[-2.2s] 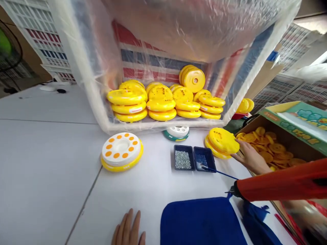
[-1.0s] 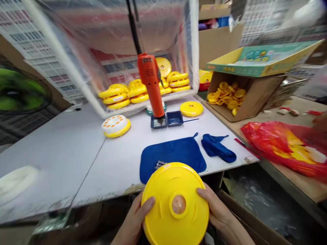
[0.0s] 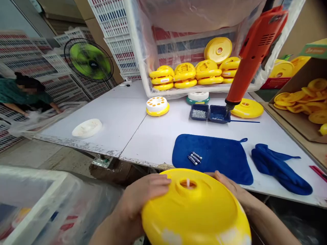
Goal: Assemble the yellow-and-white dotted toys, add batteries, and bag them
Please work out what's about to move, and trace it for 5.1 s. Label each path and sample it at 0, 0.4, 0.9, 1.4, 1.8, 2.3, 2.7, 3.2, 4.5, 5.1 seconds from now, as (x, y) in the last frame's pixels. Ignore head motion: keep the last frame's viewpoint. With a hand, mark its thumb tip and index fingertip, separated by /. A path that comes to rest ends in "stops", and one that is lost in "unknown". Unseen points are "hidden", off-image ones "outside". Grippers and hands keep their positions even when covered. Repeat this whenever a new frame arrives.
yellow round toy base: (194, 208) (169, 166) (168, 166) (169, 164) (171, 166) (171, 167) (171, 167) (162, 163) (170, 165) (171, 164)
black AA battery: (197, 156) (198, 154) (207, 151) (180, 169) (181, 169) (182, 168) (178, 171) (166, 165) hidden hidden
black AA battery: (195, 159) (195, 159) (195, 159) (195, 159) (195, 159) (195, 159) (195, 159) (195, 159) (174, 175) (174, 175)
left hand: (163, 212)/(169, 192) (156, 163)/(157, 161) (154, 166)/(156, 164) (160, 166)/(158, 164) (160, 166)/(160, 164) (160, 167)/(160, 166) (160, 166)/(160, 165) (150, 163)/(151, 162) (159, 166)/(160, 165) (160, 167)/(161, 166)
right hand: (207, 169)/(197, 179) (198, 156)/(192, 152) (203, 152)/(202, 153) (181, 172)/(178, 169) (183, 169)/(180, 168) (184, 167)/(180, 167) (181, 169)/(180, 170) (195, 153)/(191, 151) (179, 175)/(174, 177) (174, 175)/(176, 179)

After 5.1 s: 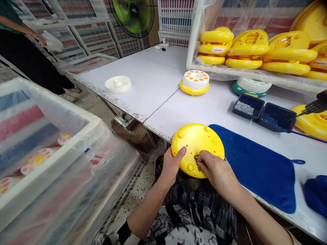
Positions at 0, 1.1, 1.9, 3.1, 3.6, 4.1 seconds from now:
yellow round toy base: (198, 150) (207, 150) (207, 149) (198, 138) (182, 115) (185, 120)
black AA battery: hidden (213, 156) (214, 157) (203, 144) (186, 118) (191, 126)
black AA battery: (199, 162) (214, 161) (215, 163) (205, 150) (187, 122) (193, 130)
black AA battery: hidden (221, 163) (216, 167) (207, 155) (189, 125) (195, 135)
left hand: (187, 148)/(184, 146) (197, 147)/(192, 141) (198, 147)/(192, 143) (185, 135)/(179, 132) (169, 111)/(167, 117) (175, 120)/(171, 119)
right hand: (199, 162)/(200, 166) (223, 164)/(226, 161) (223, 165)/(224, 165) unknown

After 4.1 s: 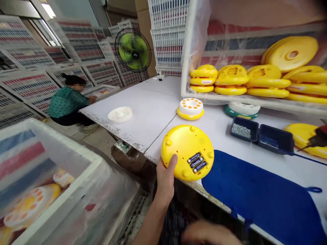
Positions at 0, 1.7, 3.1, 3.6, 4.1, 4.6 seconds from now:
yellow round toy base: (188, 152) (242, 178) (242, 179) (242, 180) (272, 200) (266, 197)
black AA battery: (194, 158) (249, 189) (248, 187) (248, 187) hidden hidden
black AA battery: (197, 163) hidden (249, 193) (251, 194) hidden hidden
black AA battery: (199, 167) hidden (251, 200) (254, 202) hidden hidden
blue wiping cloth: hidden (265, 212) outside stops
left hand: (177, 154)/(173, 150) (223, 167)/(221, 174) (223, 164)/(222, 168) (224, 166)/(222, 170) (268, 236)/(297, 229) (240, 162)/(239, 163)
right hand: (200, 227)/(190, 197) (263, 222)/(243, 208) (275, 230)/(251, 192) (276, 221)/(260, 190) outside/(281, 187) (311, 197)/(281, 177)

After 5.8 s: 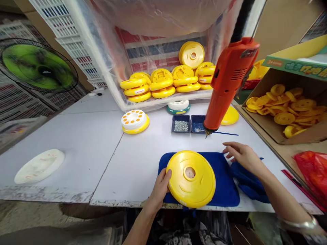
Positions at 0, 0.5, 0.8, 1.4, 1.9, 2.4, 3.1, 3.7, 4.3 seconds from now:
thin blue brush: (223, 133) (220, 132) (218, 132) (214, 132) (242, 140) (216, 161) (211, 162) (246, 181) (244, 187)

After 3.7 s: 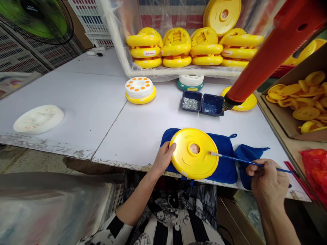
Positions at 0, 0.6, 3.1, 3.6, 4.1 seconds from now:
yellow round toy base: (194, 153) (195, 153) hidden (177, 142) (177, 142)
thin blue brush: (249, 162) (247, 167) hidden hidden (233, 131)
white round toy top: (39, 118) (39, 118) (23, 126) (66, 108) (143, 126)
left hand: (177, 143)/(177, 146) (177, 143)/(177, 147) (49, 124)/(42, 125) (75, 118)/(70, 122) (136, 155)/(126, 154)

